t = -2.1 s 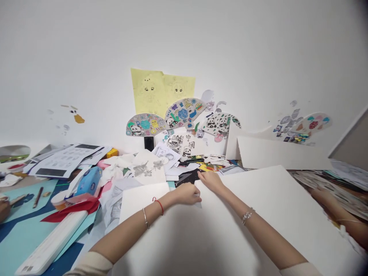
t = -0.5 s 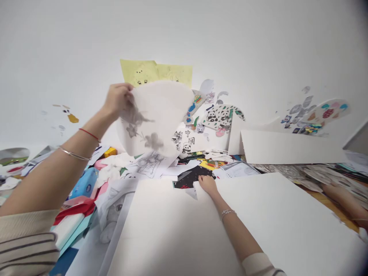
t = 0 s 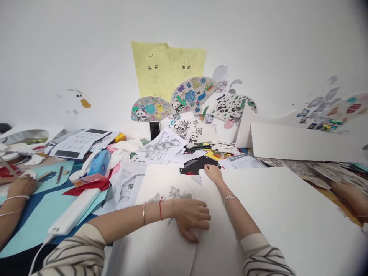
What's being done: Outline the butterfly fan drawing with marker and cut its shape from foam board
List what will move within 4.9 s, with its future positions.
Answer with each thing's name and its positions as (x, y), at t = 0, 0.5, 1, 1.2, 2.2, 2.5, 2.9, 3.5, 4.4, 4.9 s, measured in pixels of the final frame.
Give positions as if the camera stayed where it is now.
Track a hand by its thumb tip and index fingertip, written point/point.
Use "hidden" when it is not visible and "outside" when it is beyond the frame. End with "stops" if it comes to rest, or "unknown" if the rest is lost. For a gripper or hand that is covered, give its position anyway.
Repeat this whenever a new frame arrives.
butterfly fan drawing: (170, 228) (165, 224) (163, 222) (163, 222) (168, 224) (170, 221) (170, 223) (157, 219) hidden hidden
large white foam board: (236, 226) (236, 226) (236, 226) (236, 226) (236, 226) (236, 226) (236, 226) (222, 211) (226, 212) (228, 217)
left hand: (197, 246)/(198, 234) outside/(188, 244) outside/(186, 234) outside/(186, 235) (187, 203)/(187, 185) (188, 205)/(187, 186) (190, 191)/(188, 183) (182, 185)/(176, 185) unknown
right hand: (204, 168)/(207, 168) (203, 168)/(207, 169) (205, 166)/(207, 169) (206, 165)/(207, 169) (205, 165)/(206, 169) (206, 165)/(206, 169) (205, 165)/(206, 169) (207, 161)/(207, 166) (232, 145)/(232, 156) (235, 138)/(235, 148)

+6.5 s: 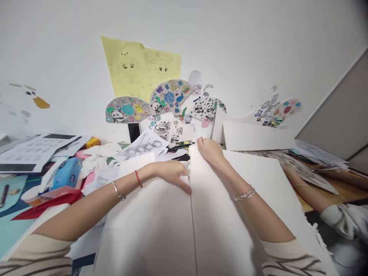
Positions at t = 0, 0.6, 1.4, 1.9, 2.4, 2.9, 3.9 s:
large white foam board: (198, 219) (196, 223) (198, 241) (202, 261) (202, 265) hidden (163, 266)
left hand: (192, 196)/(178, 185) (191, 197)/(188, 192) (183, 195)/(169, 183) (181, 203)/(172, 197) (185, 203)/(170, 180) (192, 153)/(165, 136) (166, 200)/(139, 171)

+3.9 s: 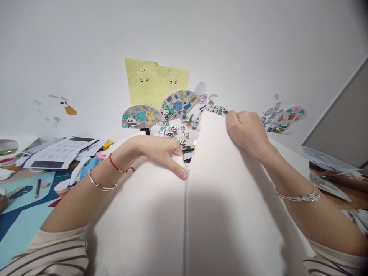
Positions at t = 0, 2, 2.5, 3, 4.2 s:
large white foam board: (190, 211) (293, 67) (365, 27) (255, 91) (242, 112)
left hand: (186, 178)/(166, 159) (242, 198)/(241, 188) outside outside (242, 50)/(224, 46)

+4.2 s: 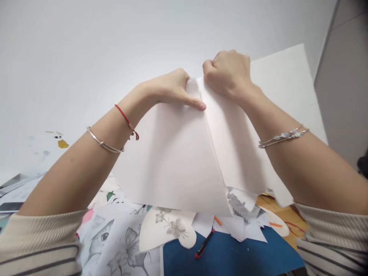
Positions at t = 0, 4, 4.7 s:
large white foam board: (213, 146) (188, 222) (190, 234)
left hand: (199, 108)/(190, 103) (181, 173)/(178, 172) (179, 195)/(178, 194)
right hand: (208, 61)/(211, 77) (241, 171)/(247, 168) (205, 191)/(209, 198)

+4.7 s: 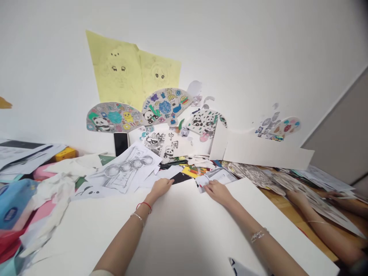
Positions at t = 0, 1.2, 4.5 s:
large white foam board: (181, 234) (167, 225) (150, 233)
white foam board offcut: hidden (258, 209) (261, 189)
left hand: (172, 185)/(170, 183) (175, 161)/(176, 173) (169, 186)/(168, 183)
right hand: (205, 185)/(208, 193) (199, 166)/(215, 179) (239, 200)/(245, 193)

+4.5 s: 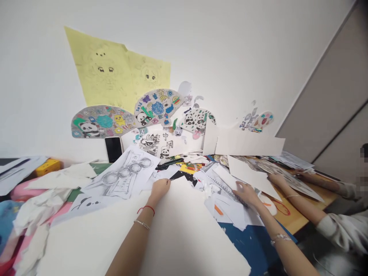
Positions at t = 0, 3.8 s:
large white foam board: (158, 234) (210, 246)
white foam board offcut: (252, 176) (254, 150)
left hand: (170, 185)/(168, 183) (176, 198)/(187, 196)
right hand: (235, 189)/(239, 182) (236, 194)/(235, 189)

